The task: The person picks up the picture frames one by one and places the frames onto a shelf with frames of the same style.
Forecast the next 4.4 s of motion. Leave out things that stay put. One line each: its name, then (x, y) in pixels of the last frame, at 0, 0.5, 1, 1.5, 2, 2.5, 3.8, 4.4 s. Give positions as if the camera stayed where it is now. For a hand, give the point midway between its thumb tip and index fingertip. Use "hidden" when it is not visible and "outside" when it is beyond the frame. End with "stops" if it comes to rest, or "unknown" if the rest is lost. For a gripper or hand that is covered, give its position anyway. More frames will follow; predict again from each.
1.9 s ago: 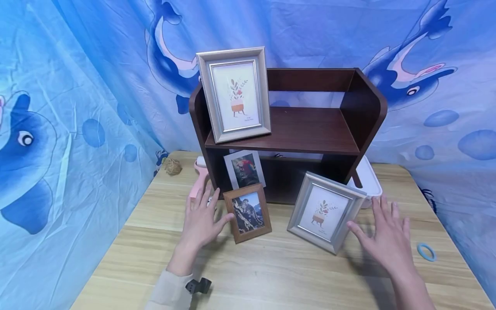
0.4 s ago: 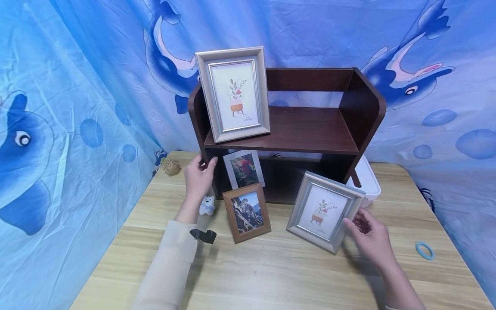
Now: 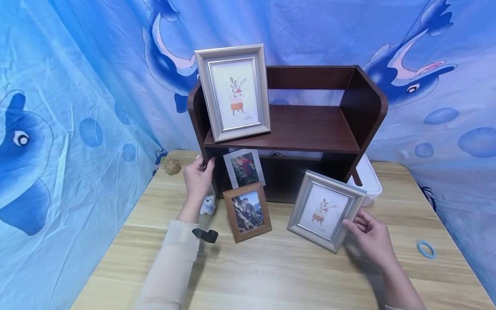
silver picture frame with plant print: (324, 211) (325, 212) (328, 210) (332, 206) (338, 200) (342, 194) (360, 145) (353, 112)
right hand: (345, 217) (345, 219) (351, 219) (355, 215) (364, 208) (372, 203) (397, 157) (387, 116)

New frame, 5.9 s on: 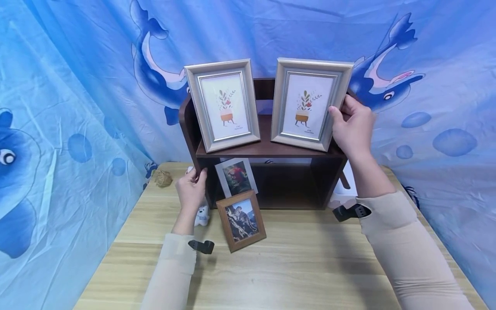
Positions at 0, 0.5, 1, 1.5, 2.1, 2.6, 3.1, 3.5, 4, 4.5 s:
right hand: (330, 97) (330, 104) (330, 115) (329, 121) (330, 124) (333, 130) (344, 134) (353, 144) (347, 159) (334, 166)

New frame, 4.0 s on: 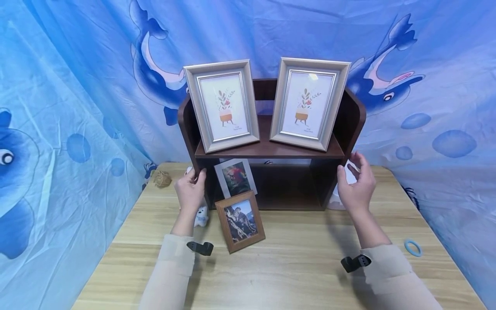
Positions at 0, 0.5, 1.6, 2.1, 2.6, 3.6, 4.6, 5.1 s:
small brown wooden picture frame: (240, 221) (240, 221) (241, 220) (241, 221) (244, 220) (265, 206) (282, 188) (288, 183)
left hand: (198, 169) (194, 176) (216, 214) (220, 223) (223, 221) (246, 204) (265, 184) (271, 176)
right hand: (347, 160) (333, 167) (329, 175) stops

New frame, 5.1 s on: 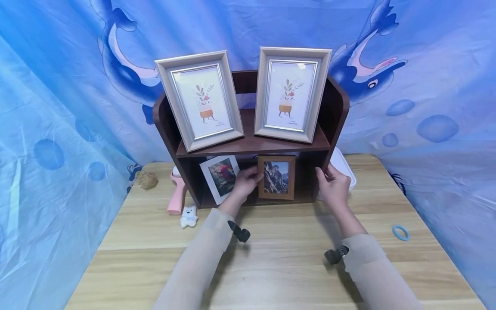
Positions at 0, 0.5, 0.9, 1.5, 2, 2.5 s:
left hand: (259, 171) (264, 163) (267, 163) (266, 163) (265, 164) (253, 168)

